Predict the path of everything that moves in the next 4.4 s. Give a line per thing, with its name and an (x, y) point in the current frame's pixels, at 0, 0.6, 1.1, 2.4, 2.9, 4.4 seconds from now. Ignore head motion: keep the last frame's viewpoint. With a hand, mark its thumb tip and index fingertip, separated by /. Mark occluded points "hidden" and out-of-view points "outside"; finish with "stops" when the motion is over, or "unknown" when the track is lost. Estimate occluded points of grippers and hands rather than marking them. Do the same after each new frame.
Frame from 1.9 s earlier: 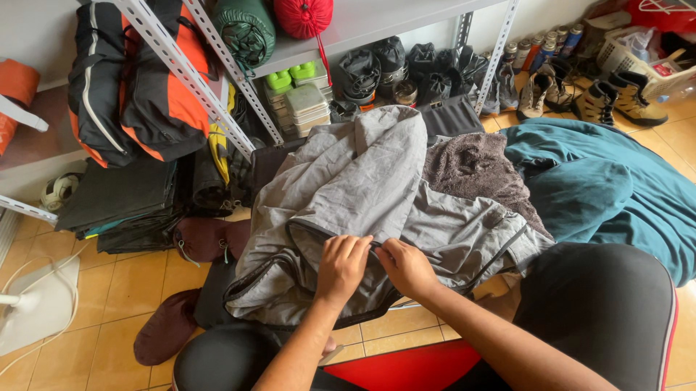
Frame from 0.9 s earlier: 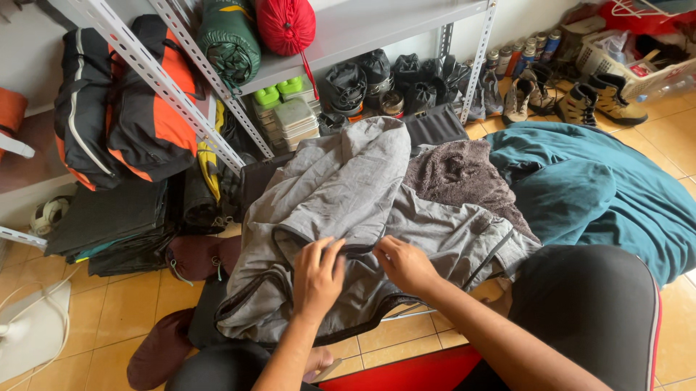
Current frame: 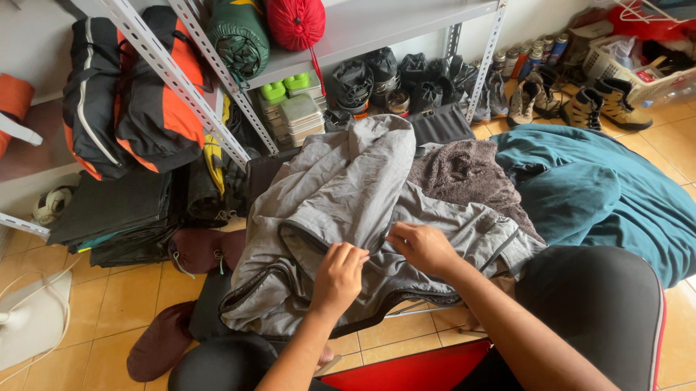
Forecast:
left hand: (367, 255)/(364, 257) (350, 252)/(347, 252) (335, 252)/(333, 251) (314, 262)/(317, 228) (287, 259)/(297, 232) (311, 264)/(309, 258)
right hand: (390, 239)/(396, 239) (362, 248)/(367, 246) (367, 230)/(370, 229) (406, 170)/(402, 168) (512, 208)/(513, 206) (317, 269)/(326, 256)

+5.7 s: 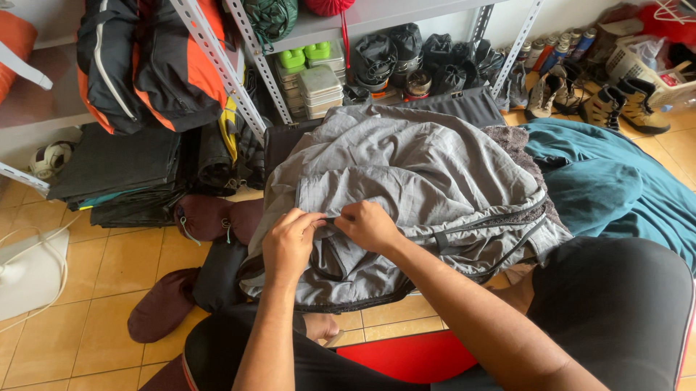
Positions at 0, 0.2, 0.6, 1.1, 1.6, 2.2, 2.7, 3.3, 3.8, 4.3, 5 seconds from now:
left hand: (325, 222)/(324, 219) (327, 223)/(325, 222) (337, 233)/(328, 218) (339, 233)/(333, 232) (328, 237)/(325, 240) (333, 233)/(327, 232) (330, 228)/(330, 220) (339, 229)/(340, 226) (324, 234)/(327, 228) (314, 227)/(316, 218) (323, 230)/(321, 215)
right hand: (338, 218)/(348, 228) (343, 219)/(353, 229) (345, 218)/(349, 231) (345, 222)/(354, 234) (344, 235)/(357, 243) (353, 229)/(352, 237) (355, 230)/(358, 220) (357, 229)/(366, 229) (364, 233)/(375, 231) (379, 230)/(383, 216) (322, 237)/(326, 226)

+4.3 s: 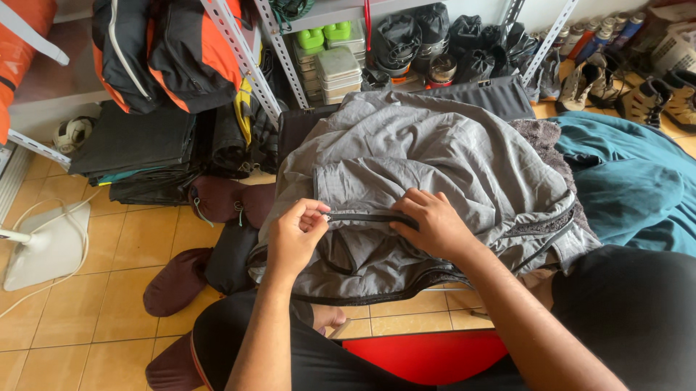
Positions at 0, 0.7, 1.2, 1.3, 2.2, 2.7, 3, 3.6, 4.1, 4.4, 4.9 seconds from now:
left hand: (324, 221)/(327, 211) (333, 225)/(332, 209) (334, 233)/(336, 218) (335, 230)/(334, 218) (327, 218)/(325, 214) (347, 220)/(342, 213) (333, 219)/(329, 219) (325, 216)/(323, 217) (331, 228)/(326, 221) (355, 222)/(350, 215) (352, 212)/(350, 212)
right hand: (393, 227)/(397, 213) (333, 232)/(337, 221) (345, 226)/(347, 217) (344, 228)/(346, 218) (366, 219)/(372, 231) (353, 210)/(356, 220) (356, 223)/(364, 226) (358, 226)/(368, 234) (398, 217)/(403, 230) stops

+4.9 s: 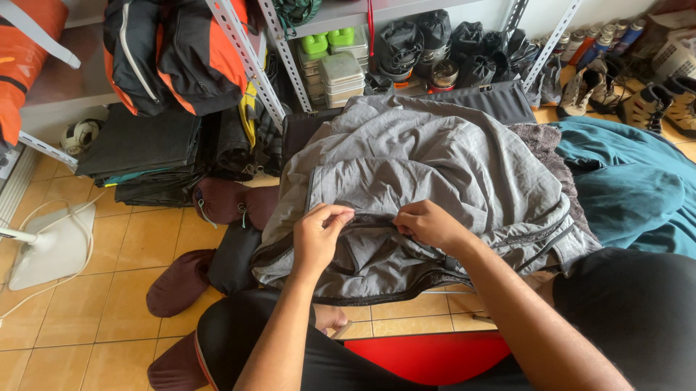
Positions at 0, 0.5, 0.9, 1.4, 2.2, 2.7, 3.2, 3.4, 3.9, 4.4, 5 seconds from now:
left hand: (355, 213)/(354, 213) (374, 242)/(379, 249) (383, 235)/(390, 220) (377, 214)/(376, 215) (351, 209)/(352, 209) (397, 238)/(403, 226) (410, 250)/(408, 238) (404, 247)/(406, 238) (376, 224)/(377, 223) (321, 204)/(322, 202) (289, 195)/(290, 190)
right hand: (399, 218)/(401, 232) (403, 220)/(404, 230) (401, 219)/(404, 232) (394, 221)/(401, 229) (433, 248)/(413, 227) (461, 177)/(466, 197) (411, 248)/(422, 246) (413, 247)/(421, 248) (434, 233)/(441, 236) (474, 220)/(479, 225) (497, 220)/(502, 228)

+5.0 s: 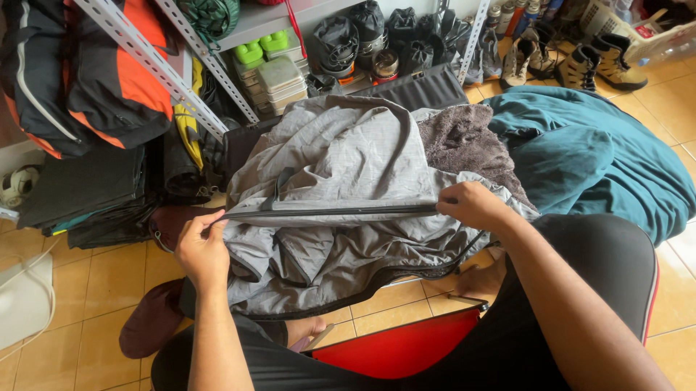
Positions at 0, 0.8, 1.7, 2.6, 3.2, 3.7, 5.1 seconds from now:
left hand: (224, 218)/(222, 213) (356, 227)/(365, 220) (428, 205)/(428, 195) (427, 201)/(427, 198) (448, 246)/(446, 227) (417, 193)/(416, 189) (422, 190)/(420, 192)
right hand: (437, 206)/(443, 213) (437, 205)/(441, 214) (452, 191)/(453, 192) (448, 180)/(447, 195) (464, 217)/(459, 207) (432, 195)/(428, 192) (432, 195)/(432, 198)

